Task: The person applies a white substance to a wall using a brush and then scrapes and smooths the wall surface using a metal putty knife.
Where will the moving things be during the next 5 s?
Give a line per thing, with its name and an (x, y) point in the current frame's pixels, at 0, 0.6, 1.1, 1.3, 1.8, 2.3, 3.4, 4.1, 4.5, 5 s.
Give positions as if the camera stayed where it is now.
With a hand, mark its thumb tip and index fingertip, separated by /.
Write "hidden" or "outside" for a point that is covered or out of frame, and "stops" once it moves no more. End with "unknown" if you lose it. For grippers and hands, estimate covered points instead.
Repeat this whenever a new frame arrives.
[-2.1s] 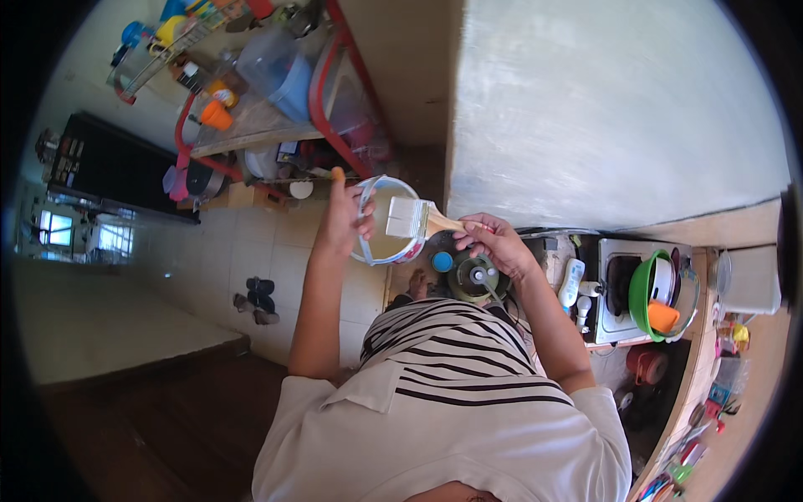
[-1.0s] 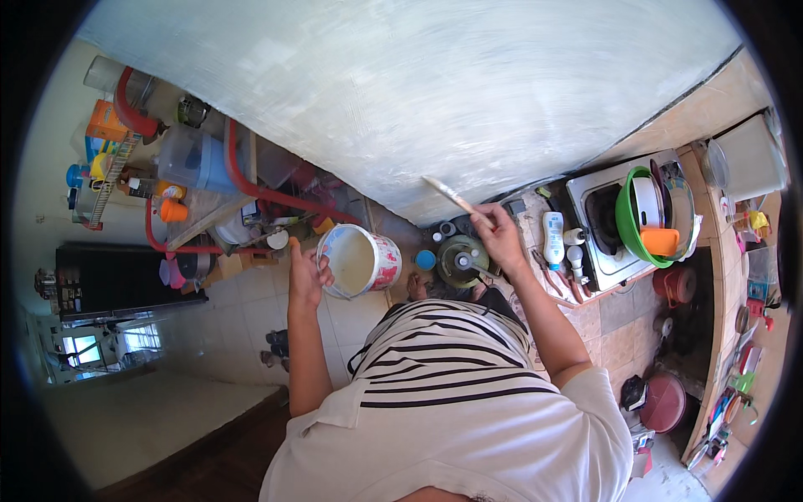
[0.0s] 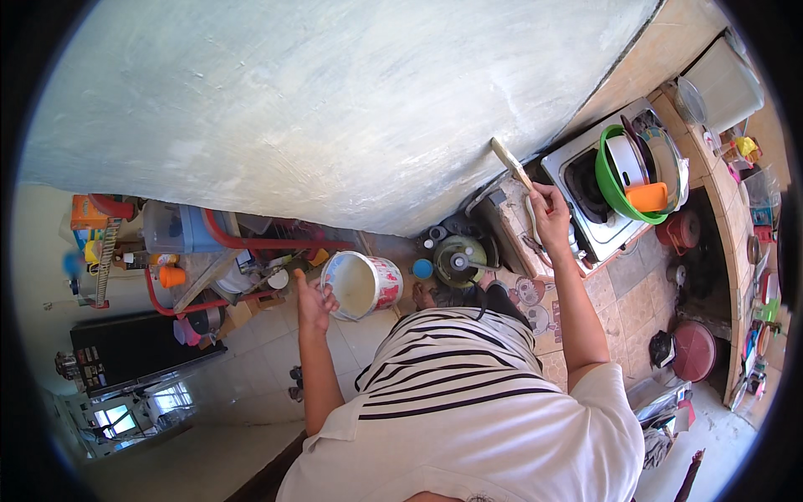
white paint bucket with red label: (361, 285) (363, 285) (369, 289) (370, 283) (373, 282) (373, 281) (372, 286) (363, 298) stops
wooden-handled paintbrush: (516, 167) (470, 176) (509, 159) (443, 201) (542, 153) (509, 161) (537, 142) (373, 237) (393, 238) (416, 223)
left hand: (294, 268)/(329, 277) (298, 270)/(331, 278) (304, 266)/(337, 277) (305, 264)/(337, 276) (308, 259)/(339, 273) (309, 258)/(339, 273) (313, 270)/(343, 281) (312, 284)/(342, 292) (308, 290)/(337, 298) (309, 290)/(337, 297)
right hand: (528, 195)/(529, 189) (493, 192)/(493, 184) (509, 188)/(512, 184) (456, 230)/(459, 222) (551, 174)/(552, 170) (515, 185)/(519, 175) (539, 164)/(540, 160) (393, 250)/(393, 243) (418, 251)/(417, 245) (435, 240)/(436, 233)

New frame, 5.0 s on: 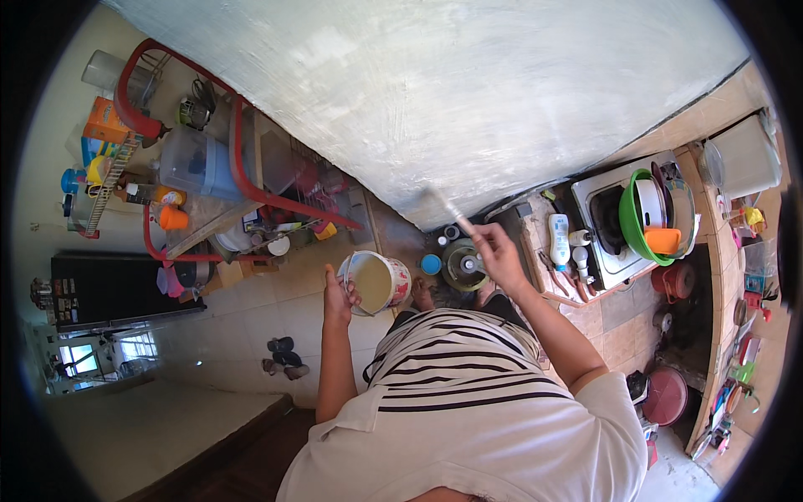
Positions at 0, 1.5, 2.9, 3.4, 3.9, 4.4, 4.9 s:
white paint bucket with red label: (374, 282) (382, 282) (383, 278) (393, 272) (393, 268) (379, 261) (357, 261)
wooden-handled paintbrush: (458, 217) (551, 181) (538, 192) (581, 172) (507, 219) (427, 244) (369, 255)
left hand: (325, 264)/(351, 277) (332, 250)/(356, 267) (329, 243)/(351, 262) (337, 236)/(359, 257) (340, 237)/(362, 256) (335, 235)/(362, 250) (314, 233)/(349, 246)
right hand: (473, 238)/(474, 231) (551, 199)/(551, 196) (541, 211)/(539, 208) (579, 183)/(577, 183) (516, 234)/(515, 234) (450, 256)/(446, 249) (367, 254)/(377, 253)

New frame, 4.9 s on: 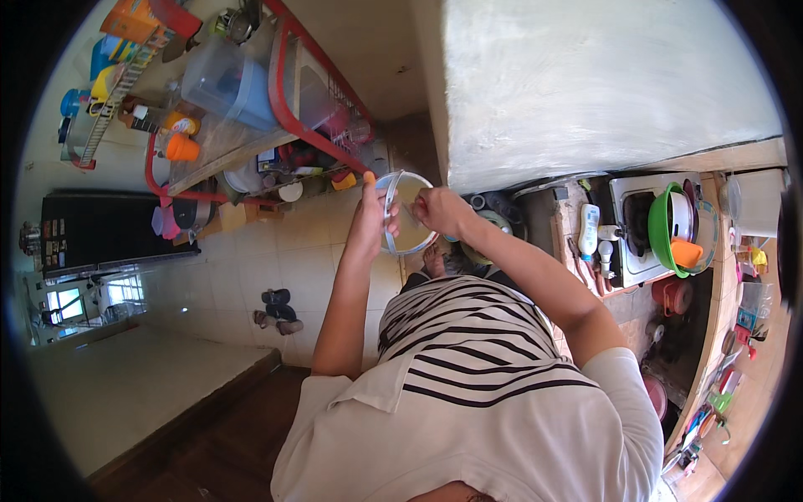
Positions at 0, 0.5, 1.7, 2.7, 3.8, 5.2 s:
white paint bucket with red label: (406, 213) (390, 225) (375, 207) (405, 232) (410, 232) hidden
wooden-handled paintbrush: (415, 210) hidden (404, 202) (558, 208) (637, 181) (631, 177)
left hand: (364, 174)/(397, 195) (340, 179)/(381, 199) (323, 168)/(367, 186) (344, 186)/(372, 208) (347, 192)/(372, 211) (357, 167)/(367, 185)
right hand: (414, 207)/(423, 208) (403, 214)/(404, 205) (436, 194)/(429, 198) (579, 225)/(572, 227) (635, 197)/(632, 192) (625, 190)/(626, 188)

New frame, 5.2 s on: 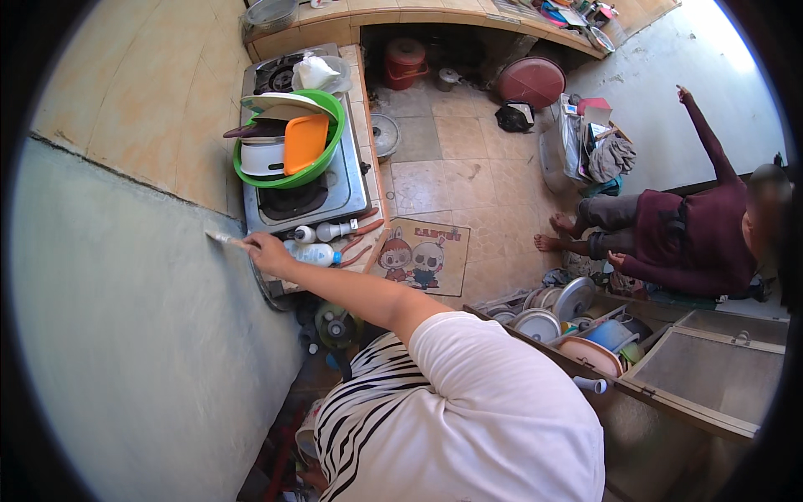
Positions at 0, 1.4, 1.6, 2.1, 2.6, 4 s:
white paint bucket with red label: hidden (346, 447) (344, 442) (340, 441) (341, 440) (332, 433)
wooden-handled paintbrush: (232, 241) (233, 256) (245, 295) (223, 256) (222, 220) (215, 222)
left hand: (289, 459)/(302, 446) (333, 492)/(341, 479) (329, 488)/(339, 475) (327, 487)/(334, 472) (326, 485)/(334, 471) (317, 476)/(326, 463)
right hand: (247, 249)/(246, 242) (249, 260)/(244, 254) (264, 291)/(258, 285) (241, 261)/(238, 255) (241, 228)/(240, 220) (226, 224)/(226, 221)

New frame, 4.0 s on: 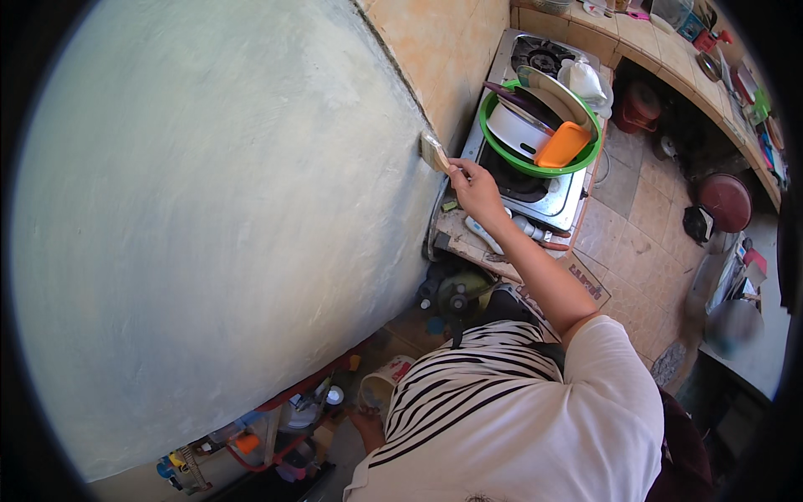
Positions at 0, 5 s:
wooden-handled paintbrush: (440, 158) (425, 252)
left hand: (341, 406)/(358, 401) (363, 322)/(378, 324)
right hand: (453, 169)/(450, 164) (435, 263)/(438, 259)

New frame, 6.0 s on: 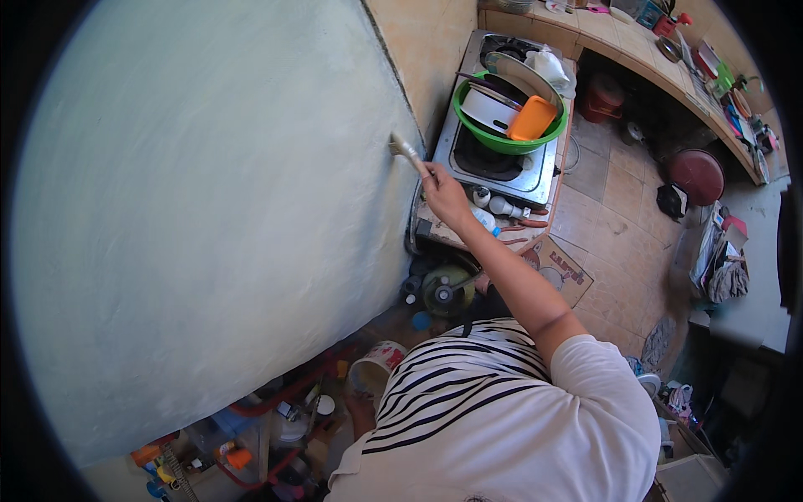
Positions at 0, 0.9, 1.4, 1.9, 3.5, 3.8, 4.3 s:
white paint bucket with red label: (376, 370) (378, 370) (380, 381) (386, 389) (388, 394) (388, 390) (394, 394)
wooden-handled paintbrush: (413, 157) (429, 139) (378, 280) (434, 168) (395, 264) (401, 235) (409, 194)
left hand: (339, 387)/(354, 384) (342, 390)/(356, 387) (349, 393)/(360, 395) (351, 408)/(364, 411) (355, 416)/(369, 418) stops
right hand: (427, 172)/(428, 167) (434, 159)/(436, 154) (398, 285)/(393, 278) (442, 179)/(442, 176) (408, 269)/(405, 263) (415, 235)/(412, 230) (417, 208)/(419, 201)

